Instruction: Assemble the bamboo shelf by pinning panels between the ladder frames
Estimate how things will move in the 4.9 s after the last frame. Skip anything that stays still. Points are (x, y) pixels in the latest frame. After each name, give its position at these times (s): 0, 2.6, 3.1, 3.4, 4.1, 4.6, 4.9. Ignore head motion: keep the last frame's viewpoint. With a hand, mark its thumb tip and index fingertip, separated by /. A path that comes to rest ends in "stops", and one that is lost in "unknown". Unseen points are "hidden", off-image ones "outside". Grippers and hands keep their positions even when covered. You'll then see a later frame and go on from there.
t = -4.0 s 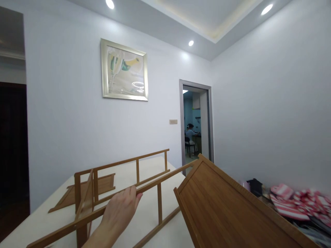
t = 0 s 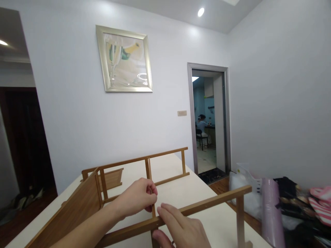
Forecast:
bamboo shelf panel: (152, 193) (141, 202) (141, 219) (141, 222) (152, 202) (150, 210) (151, 211)
bamboo ladder frame: (155, 234) (154, 232) (156, 230) (156, 226) stops
small metal screw: hidden hidden hidden (150, 194) (154, 188) (162, 208) (159, 213)
left hand: (153, 199)/(157, 197) outside (148, 189)/(153, 192) (149, 189)/(151, 193) (150, 192)/(155, 194) (150, 194)/(156, 202) (151, 192)/(157, 203)
right hand: (159, 234)/(155, 205) (156, 209)/(147, 199) (156, 206)/(154, 195) (149, 197)/(148, 194) (158, 187)/(156, 195) (168, 209)/(165, 216) (165, 217)/(161, 221)

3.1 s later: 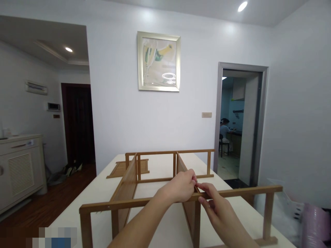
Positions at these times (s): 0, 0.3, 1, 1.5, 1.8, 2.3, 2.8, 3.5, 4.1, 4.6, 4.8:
bamboo shelf panel: (187, 202) (187, 204) (194, 191) (192, 197) (194, 198) (192, 195) (192, 197) (183, 166) stops
bamboo ladder frame: (197, 215) (196, 212) (196, 212) (196, 212) (196, 212) (196, 212) (195, 211) (195, 209) (194, 208) (193, 195) (193, 194)
small metal screw: hidden (194, 183) (195, 179) (211, 197) (206, 200) (202, 196) hidden hidden hidden hidden hidden
left hand: (192, 179)/(196, 183) (192, 179)/(193, 183) (192, 182)/(196, 185) (191, 183)/(198, 192) (193, 182)/(199, 192) (193, 182)/(196, 191) (193, 183)/(196, 192) (195, 184)/(200, 192) stops
right hand: (201, 194)/(197, 185) (197, 185)/(193, 182) (200, 179)/(197, 186) (219, 199)/(214, 204) (213, 205)/(208, 207) (208, 202)/(204, 202) (207, 196)/(201, 195) (201, 195)/(199, 199) (201, 194)/(199, 196) (198, 193)/(196, 201) (198, 193)/(197, 199)

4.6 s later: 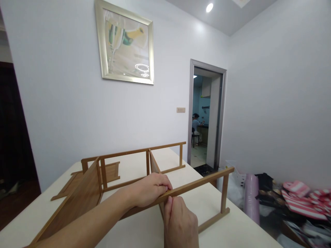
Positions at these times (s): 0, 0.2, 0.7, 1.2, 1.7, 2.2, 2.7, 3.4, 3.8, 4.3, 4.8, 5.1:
bamboo shelf panel: (155, 168) (155, 168) (153, 167) (159, 205) (158, 211) (154, 213) stops
bamboo ladder frame: (166, 199) (165, 199) (165, 200) (166, 218) (166, 219) (164, 220) (163, 219) (163, 220) stops
silver hex key: hidden hidden hidden (187, 229) (178, 211) (174, 206) (171, 204) (171, 203) (170, 203) (172, 205) (172, 209) (171, 208)
left hand: (167, 188)/(172, 194) (168, 188)/(171, 195) (166, 188)/(169, 196) (168, 187)/(170, 195) (168, 202)/(169, 199) (167, 200)/(166, 200) (167, 199)/(163, 201) (166, 207)/(163, 201) (166, 207)/(162, 201) (165, 206)/(161, 202) (167, 201)/(159, 201) (164, 201)/(160, 202)
right hand: (170, 198)/(168, 208) (170, 199)/(169, 205) (168, 199)/(167, 199) (187, 222)/(178, 217) (188, 218)/(182, 211) (183, 222)/(175, 208) (180, 219)/(172, 207) (183, 220)/(174, 206) (185, 225)/(172, 209) (176, 210)/(175, 219) (177, 206)/(172, 203) (177, 212)/(173, 200)

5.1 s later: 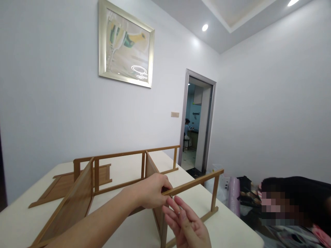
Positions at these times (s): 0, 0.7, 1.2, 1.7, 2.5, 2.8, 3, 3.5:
left hand: (167, 200)/(163, 201) (171, 204)/(165, 203) stops
right hand: (182, 208)/(175, 198) (180, 221)/(175, 216) (180, 225)/(172, 219) (189, 220)/(178, 220) (192, 212)/(178, 204) (194, 216)/(183, 206) (191, 226)/(178, 212) (192, 225)/(180, 219)

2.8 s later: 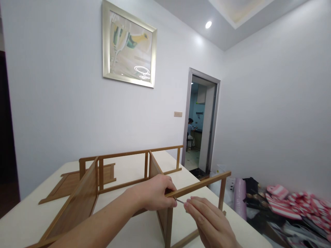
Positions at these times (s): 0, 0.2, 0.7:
right hand: (198, 219)/(186, 207) (195, 229)/(181, 213) (196, 228)/(183, 221)

